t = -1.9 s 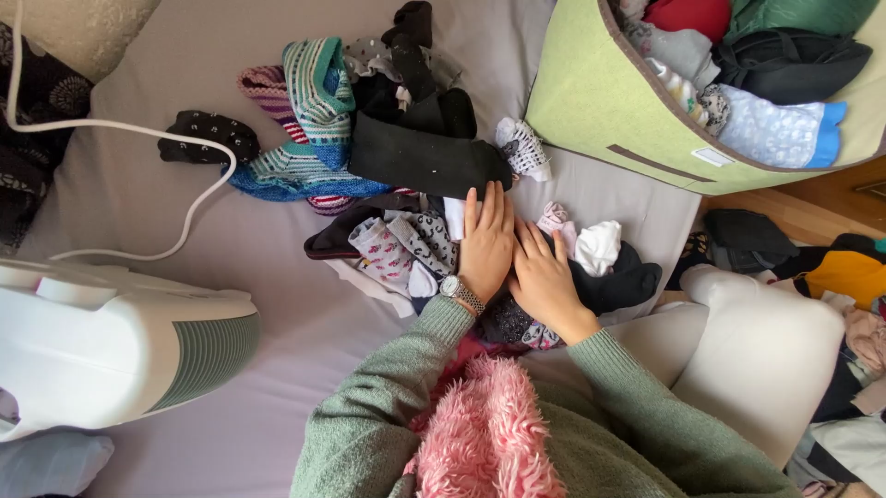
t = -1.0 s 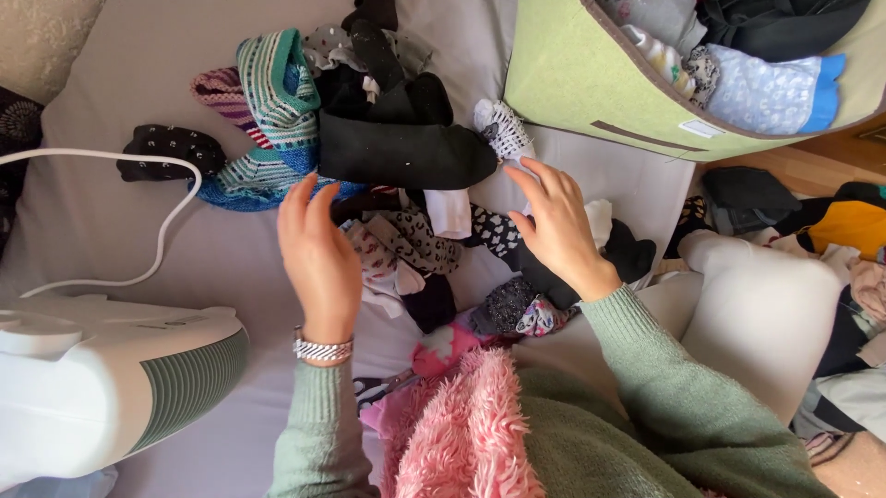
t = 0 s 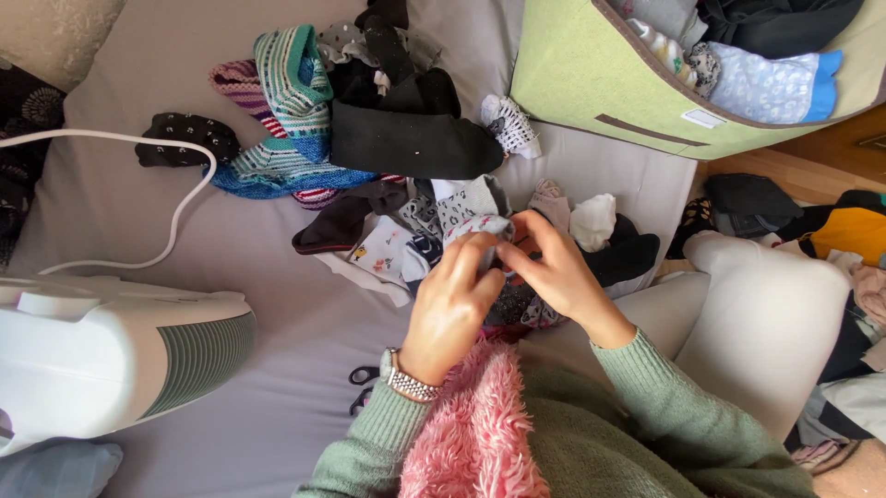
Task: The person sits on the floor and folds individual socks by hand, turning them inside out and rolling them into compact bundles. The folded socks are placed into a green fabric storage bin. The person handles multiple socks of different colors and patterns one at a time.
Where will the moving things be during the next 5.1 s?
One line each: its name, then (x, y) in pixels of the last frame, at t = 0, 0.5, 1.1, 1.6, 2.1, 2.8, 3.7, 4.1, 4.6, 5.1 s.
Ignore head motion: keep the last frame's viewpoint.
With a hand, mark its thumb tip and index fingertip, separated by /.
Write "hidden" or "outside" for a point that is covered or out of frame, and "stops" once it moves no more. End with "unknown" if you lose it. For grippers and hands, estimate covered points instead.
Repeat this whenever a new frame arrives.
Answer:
gray sock with pink flowers: (483, 232) (518, 255) (526, 262) (539, 279) (538, 244) (538, 229) (548, 207) (537, 171) (564, 208) (587, 214)
gray sock with pink flowers: (483, 232) (517, 254) (533, 265) (538, 282) (548, 255) (620, 256) (636, 278) (635, 295) (615, 286) (661, 296)
left hand: (500, 268)/(496, 277) (514, 263)/(495, 282) (501, 273)/(517, 267) (525, 308)/(539, 291) (518, 269)/(540, 235) (495, 235)/(496, 235) (461, 175)/(456, 136) (497, 165)/(494, 129) (485, 176)/(483, 154) (474, 174)/(468, 177)
right hand: (495, 245)/(499, 236) (531, 256)/(536, 254) (564, 244)/(556, 250) (552, 232)/(546, 243) (561, 232)/(541, 202) (626, 234)/(649, 237) (656, 226)/(655, 223) (657, 226)/(630, 251) (643, 225)/(637, 224) (714, 222)/(701, 234)

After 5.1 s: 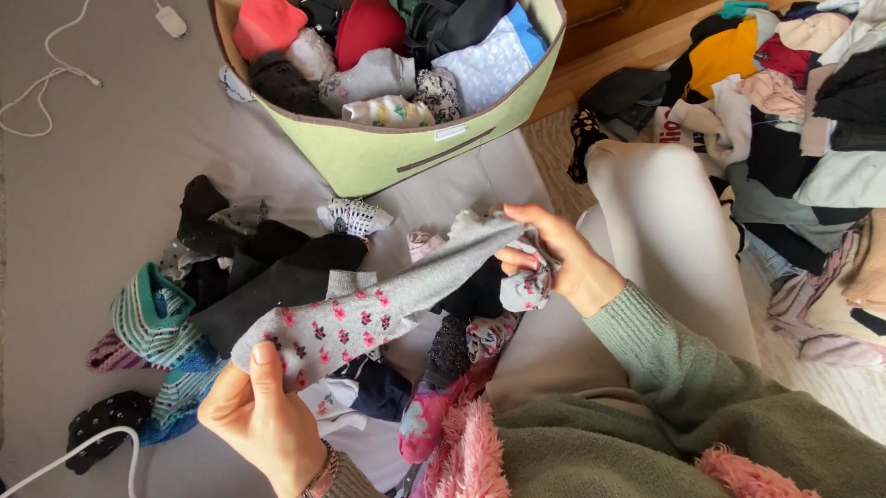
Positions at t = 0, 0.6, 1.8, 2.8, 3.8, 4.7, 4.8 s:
gray sock with pink flowers: (371, 307) (551, 254) (785, 194) hidden (613, 270) (593, 224) (605, 230)
gray sock with pink flowers: (525, 288) (690, 232) (676, 235) (659, 231) (796, 207) (657, 250) (618, 259)
left hand: (264, 344)/(272, 341) (445, 293)/(437, 277) (656, 264)/(647, 244) (594, 254)/(566, 261) (579, 270)/(553, 257) (568, 243)/(556, 237) (588, 243)/(579, 238)
right hand: (505, 212)/(504, 228) (691, 147)/(686, 165) (661, 231)/(665, 209) (769, 168)/(723, 166) outside (661, 240)/(649, 233) (626, 248)/(627, 251)

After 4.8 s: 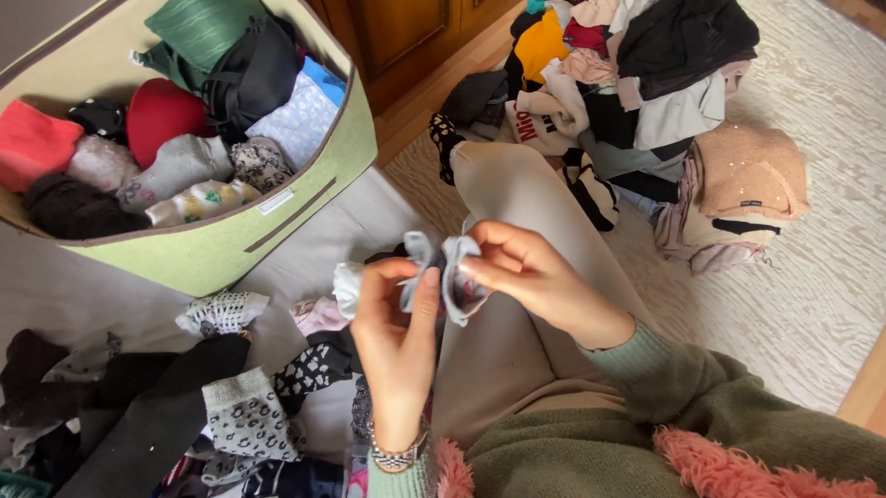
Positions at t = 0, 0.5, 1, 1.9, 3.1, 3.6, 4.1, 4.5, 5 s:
gray sock with pink flowers: (419, 268) (417, 267) (434, 282) (456, 330) (472, 376) (404, 343) (267, 242) (52, 122) (113, 150)
gray sock with pink flowers: (462, 279) (443, 274) (446, 286) (458, 330) (476, 376) (412, 344) (279, 248) (62, 127) (117, 152)
left hand: (428, 275)/(420, 272) (417, 296)/(414, 279) (409, 288)/(415, 276) (423, 283)/(440, 322) (426, 326)/(435, 337) (361, 308)/(370, 282) (268, 250)/(249, 216) (1, 94)/outside (158, 174)/(128, 156)
right hand: (464, 267)/(468, 268) (463, 252)/(445, 249) (442, 247)/(431, 271) (448, 259)/(470, 302) (452, 359)/(495, 335) (386, 316)/(424, 306) (244, 202)/(251, 204) (128, 143)/(76, 99) (163, 201)/(146, 169)

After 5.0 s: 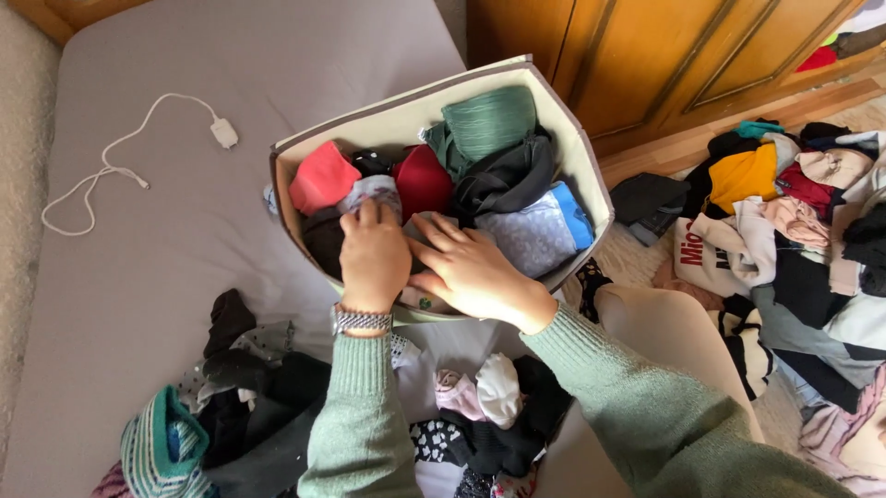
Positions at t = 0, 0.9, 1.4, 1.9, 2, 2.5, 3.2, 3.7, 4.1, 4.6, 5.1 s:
gray leopard-print sock: (369, 464) (369, 464) (369, 464) (368, 497) outside outside outside outside outside stops
black ribbed sock: (509, 429) (509, 429) (509, 429) (509, 429) (509, 429) (509, 429) (509, 429) (509, 429) (496, 420) (467, 408) outside
left hand: (400, 236)/(386, 214) (409, 421)/(396, 388) outside outside outside outside outside outside outside outside outside
right hand: (412, 282)/(405, 243) (412, 405)/(397, 404) (403, 478)/(391, 470) outside/(414, 497) outside outside (495, 478)/(502, 454) outside/(442, 479) (507, 474)/(515, 457) (495, 492)/(488, 461) outside/(448, 482)

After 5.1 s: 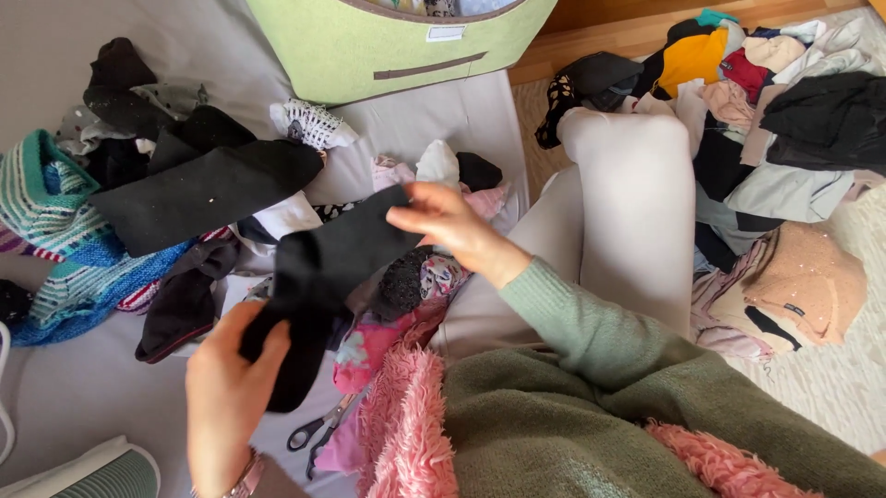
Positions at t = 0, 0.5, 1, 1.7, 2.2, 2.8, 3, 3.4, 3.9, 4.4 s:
gray leopard-print sock: (259, 290) (259, 290) (280, 315) (309, 335) (263, 461) stops
black ribbed sock: (328, 284) (313, 313) (338, 332) (339, 367) (287, 437) (267, 482) stops
left hand: (279, 332)/(275, 315) (286, 337)/(261, 354) (309, 318)/(308, 326) (306, 433)/(295, 365) outside (300, 397)/(255, 396) (302, 383)/(257, 376) (316, 356)/(276, 347) (292, 334)/(282, 312) (209, 151)/(88, 73)
right hand: (391, 215)/(380, 206) (362, 285)/(350, 257) (356, 257)/(344, 259) (333, 319)/(324, 299) (309, 422)/(276, 402) (294, 383)/(268, 353) (296, 372)/(272, 335) (313, 361)/(280, 333) (312, 343)/(286, 328) (305, 314)/(291, 313)

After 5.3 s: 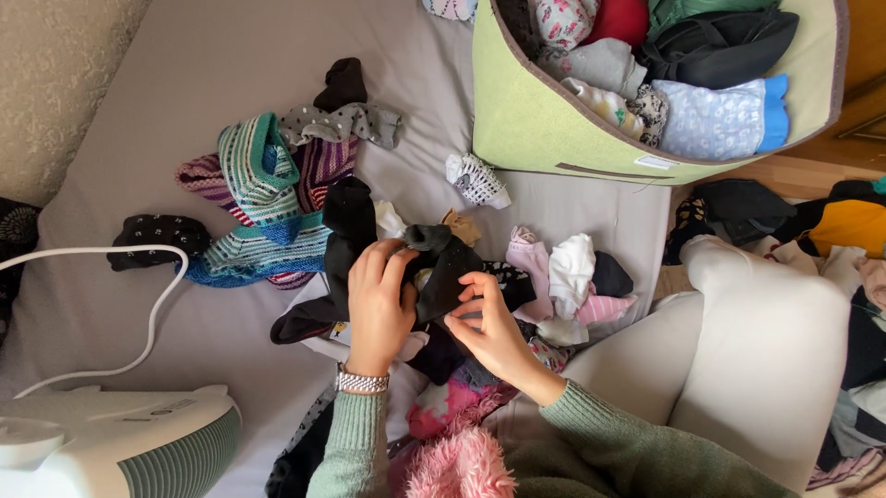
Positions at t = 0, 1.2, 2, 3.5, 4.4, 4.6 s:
dark charcoal sock: (440, 270) (477, 332) (508, 309) (559, 329) (549, 318) (554, 311)
long thick black sock: (349, 249) (373, 258) stops
left hand: (406, 281)/(414, 256) (473, 301)/(468, 298) (498, 279)/(485, 281) (565, 359)/(572, 339) (561, 292)/(574, 289) (510, 269)/(546, 272)
right hand: (450, 320)/(462, 283) (500, 286)/(477, 266) (544, 313)/(551, 296) (537, 314)/(559, 287) (694, 321)/(607, 286) (695, 297)/(596, 275)

